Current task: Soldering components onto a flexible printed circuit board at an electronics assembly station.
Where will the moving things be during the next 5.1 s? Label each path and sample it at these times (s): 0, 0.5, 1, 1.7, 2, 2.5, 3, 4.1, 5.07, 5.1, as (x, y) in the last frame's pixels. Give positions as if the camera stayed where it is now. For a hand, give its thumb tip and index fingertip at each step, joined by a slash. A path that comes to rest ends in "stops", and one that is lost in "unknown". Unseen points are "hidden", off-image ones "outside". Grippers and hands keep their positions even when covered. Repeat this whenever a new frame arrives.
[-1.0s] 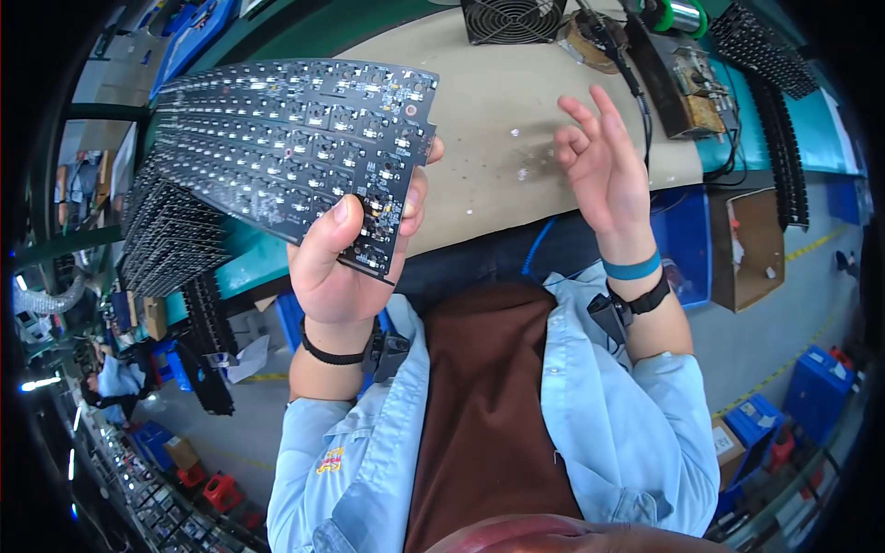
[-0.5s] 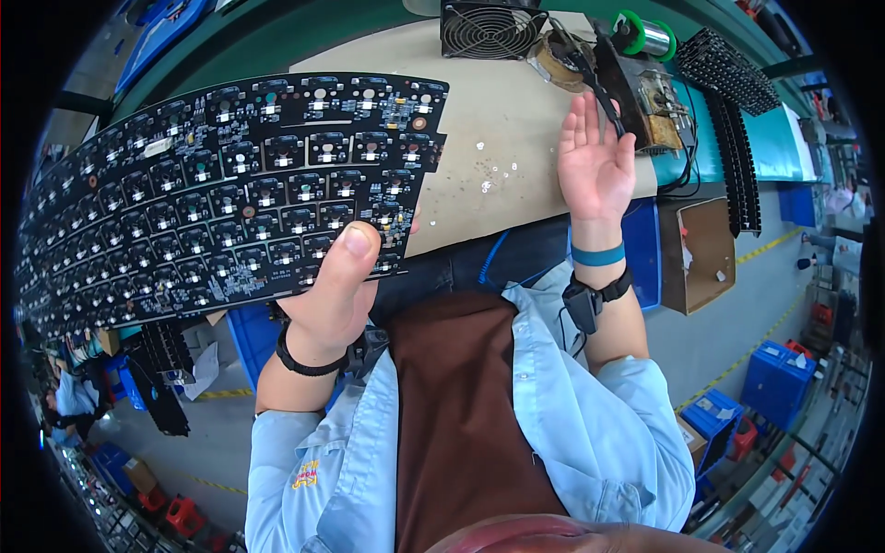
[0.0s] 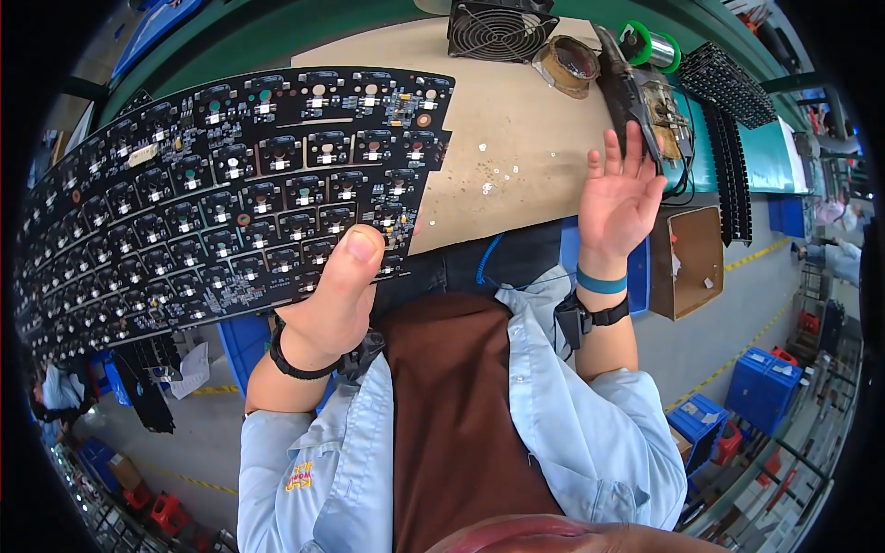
black keyboard circuit board: (191, 214) (175, 208) (205, 173) (203, 176) (212, 151) stops
left hand: (365, 231)/(362, 151) (359, 220)/(367, 154) (376, 192)/(406, 163) (379, 188)/(402, 147) (371, 176)/(401, 140) (374, 169)/(403, 138) (373, 170)/(404, 130) (377, 166)/(412, 127) (380, 181)/(389, 119) (380, 180)/(389, 119)
right hand: (666, 178)/(653, 136) (592, 117)/(553, 96) (425, 110)/(435, 71) (427, 112)/(437, 78) (424, 126)/(433, 87) (425, 122)/(431, 91) (433, 117)/(434, 89) (431, 121)/(440, 82) (439, 134)/(448, 89) (439, 134)/(448, 88)

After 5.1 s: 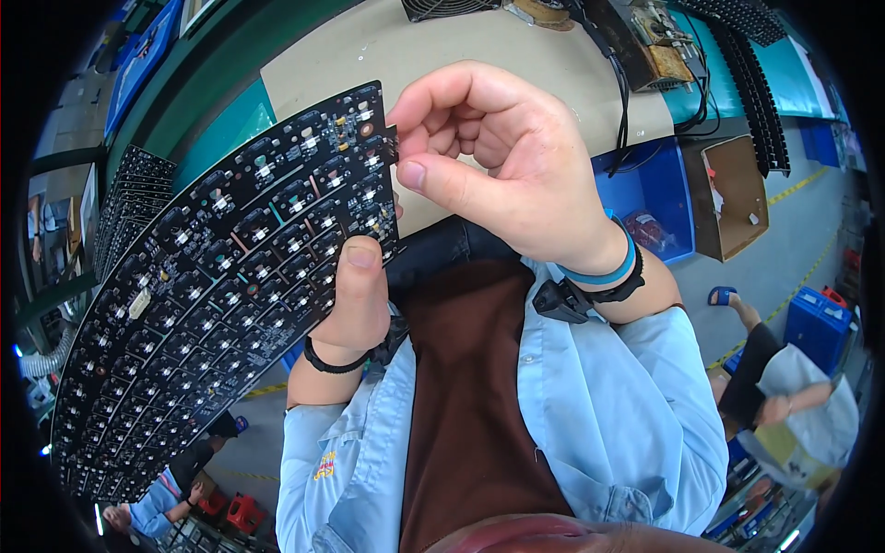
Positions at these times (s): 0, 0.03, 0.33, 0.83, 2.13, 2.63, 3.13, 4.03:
black keyboard circuit board: (205, 297) (204, 299) (202, 300) (198, 300) (188, 418) (203, 354) (309, 245) (312, 219)
left hand: (371, 242)/(342, 162) (371, 242)/(343, 163) (371, 244)/(339, 163) (370, 248)/(361, 171) (372, 470)/(320, 241) (336, 476)/(343, 326) (347, 373)/(364, 177) (339, 341)/(363, 153)
right hand: (404, 174)/(392, 120) (404, 174)/(392, 120) (401, 167)/(392, 120) (395, 163)/(388, 120) (515, 150)/(502, 116) (533, 151)/(517, 122) (545, 241)/(529, 185) (526, 233)/(520, 182)

